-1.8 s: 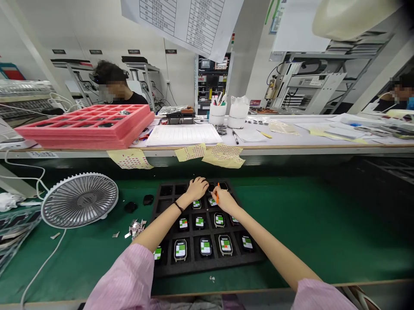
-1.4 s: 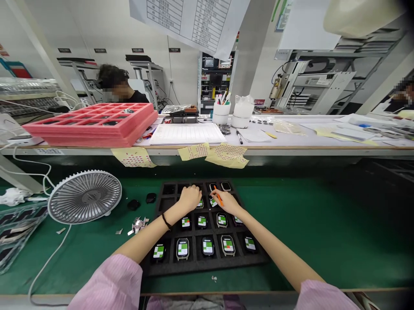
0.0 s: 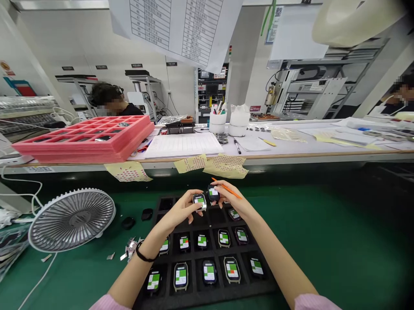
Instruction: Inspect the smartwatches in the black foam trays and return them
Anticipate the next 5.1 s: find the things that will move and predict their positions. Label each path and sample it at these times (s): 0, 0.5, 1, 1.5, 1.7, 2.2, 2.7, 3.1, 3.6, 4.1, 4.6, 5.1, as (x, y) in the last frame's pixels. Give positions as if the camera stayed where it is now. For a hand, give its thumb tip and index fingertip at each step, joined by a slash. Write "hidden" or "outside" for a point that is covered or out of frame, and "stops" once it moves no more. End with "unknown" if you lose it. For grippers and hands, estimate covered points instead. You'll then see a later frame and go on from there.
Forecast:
left hand: (204, 202)/(203, 193) (199, 199)/(204, 195) (199, 198)/(204, 193) (198, 198)/(204, 193) (197, 200)/(202, 192) (199, 203)/(199, 190) (198, 200)/(198, 189) (196, 198)/(199, 190) (194, 194)/(199, 192) (198, 201)/(198, 187) (199, 197)/(202, 199) (203, 208)/(202, 195)
right hand: (215, 188)/(211, 185) (212, 196)/(208, 189) (212, 195)/(208, 190) (211, 197)/(208, 191) (212, 193)/(208, 191) (211, 197)/(207, 190) (210, 203)/(207, 190) (210, 199)/(207, 191) (212, 193)/(208, 192) (209, 202)/(208, 190) (210, 198)/(208, 191) (213, 191)/(209, 191)

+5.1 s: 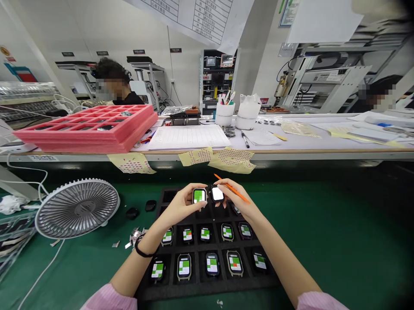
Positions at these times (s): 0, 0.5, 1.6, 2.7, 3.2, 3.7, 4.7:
orange plastic stick: (232, 189) (230, 191) (233, 189) (234, 187) (233, 189) (230, 190) (221, 199)
left hand: (209, 203)/(207, 189) (202, 189)/(206, 194) (203, 196)/(204, 181) (199, 191)/(203, 179) (200, 193)/(202, 178) (203, 200)/(200, 179) (203, 203)/(210, 190)
right hand: (218, 186)/(214, 186) (214, 195)/(212, 185) (215, 195)/(216, 184) (216, 196)/(217, 183) (214, 198)/(216, 184) (212, 202)/(213, 185) (205, 216)/(205, 185)

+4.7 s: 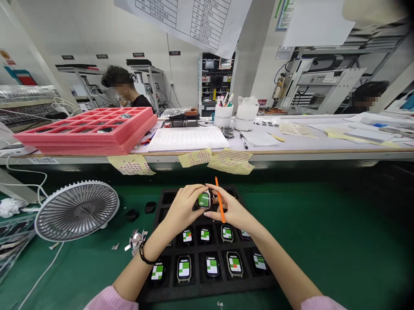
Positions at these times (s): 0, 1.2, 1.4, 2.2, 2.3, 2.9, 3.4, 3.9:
orange plastic stick: (220, 200) (229, 206) (227, 204) (265, 217) (267, 218) (262, 216) (260, 217) (226, 208)
silver smartwatch: (204, 200) (210, 211) (210, 211) (206, 208) (207, 208) (207, 207) stops
black smartwatch: (214, 198) (217, 208) (217, 206) (214, 208) (215, 208) (215, 208) (214, 207) (214, 203)
left hand: (202, 204)/(210, 191) (209, 214)/(219, 200) (207, 214)/(218, 199) (209, 215)/(213, 194) (209, 215)/(214, 195) (207, 214)/(215, 195) (209, 214)/(215, 194) (205, 208)/(211, 194)
right hand: (205, 217)/(204, 186) (212, 220)/(202, 199) (213, 214)/(203, 195) (250, 205)/(228, 215) (250, 205)/(228, 215) (247, 204)/(227, 217) (246, 206)/(227, 219) (203, 211)/(221, 207)

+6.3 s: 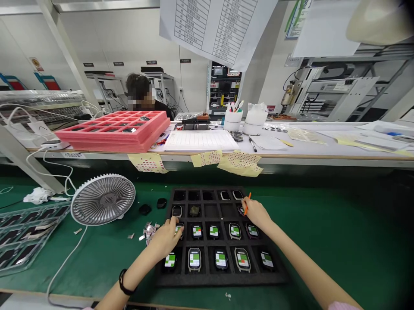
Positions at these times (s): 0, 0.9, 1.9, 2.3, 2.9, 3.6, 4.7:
orange plastic stick: (248, 204) hidden (237, 186) stops
silver smartwatch: (178, 231) (196, 199) (211, 191) (210, 190) (212, 190) (212, 189) (209, 188)
purple smartwatch: (242, 209) (231, 190) (226, 189) stops
left hand: (181, 226)/(180, 225) (199, 205)/(196, 192) (215, 188)/(212, 185) (214, 187)/(211, 184) (215, 187)/(212, 184) (215, 191)/(212, 182) (211, 184)/(209, 182)
right hand: (244, 202)/(242, 206) (232, 185)/(227, 185) (226, 185)/(221, 185) (224, 189)/(219, 184) (225, 188)/(220, 185) stops

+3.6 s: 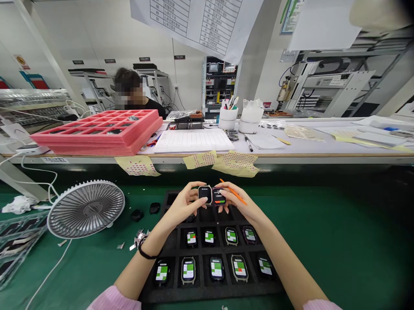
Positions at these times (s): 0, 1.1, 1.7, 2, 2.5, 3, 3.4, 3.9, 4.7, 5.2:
silver smartwatch: (205, 195) (202, 194) (201, 191) (201, 191) (202, 192) (202, 193) (200, 198) (202, 194) (196, 198) (201, 194)
left hand: (208, 197)/(205, 187) (203, 190)/(203, 186) (202, 189)/(200, 183) (205, 195)/(200, 183) (205, 193)/(202, 184) (207, 196)/(201, 184) (203, 189)/(201, 191) (205, 192)/(203, 187) (204, 188)/(197, 191) (206, 198)/(203, 186)
right hand: (221, 191)/(215, 189) (221, 190)/(215, 189) (217, 199)/(214, 186) (218, 197)/(214, 187) (217, 195)/(215, 189) (216, 201)/(213, 188) (218, 192)/(217, 194) (218, 195)/(215, 190) (218, 192)/(214, 191) (215, 203)/(212, 190)

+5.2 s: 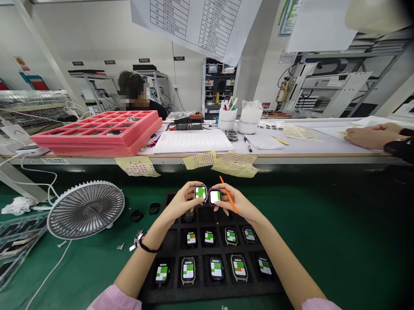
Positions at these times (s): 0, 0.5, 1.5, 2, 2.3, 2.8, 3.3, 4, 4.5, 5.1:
orange plastic stick: (228, 195) (232, 192) (230, 193) (233, 191) (229, 193) (228, 193) (229, 192) (227, 200) (228, 203) (240, 200)
silver smartwatch: (201, 194) (201, 196) (202, 195) (202, 195) (200, 194) (199, 193) (201, 193) (207, 206) stops
purple smartwatch: (215, 196) (221, 198) (218, 196) (222, 196) (218, 194) (216, 194) (216, 194) (216, 202) (216, 206) (216, 207)
left hand: (206, 199)/(203, 186) (202, 190)/(205, 188) (209, 204)/(205, 188) (207, 197)/(205, 188) (207, 198)/(204, 187) (204, 192)/(203, 186) (209, 205)/(205, 186) (207, 210)/(217, 194) (209, 214)/(221, 197) (207, 213)/(217, 195)
right hand: (214, 203)/(211, 190) (219, 190)/(216, 192) (214, 201)/(214, 190) (217, 193)/(219, 189) (214, 204)/(215, 188) (214, 202)/(213, 187) (216, 195)/(213, 187) (214, 208)/(206, 191) (215, 212)/(207, 196) (228, 194)/(216, 183)

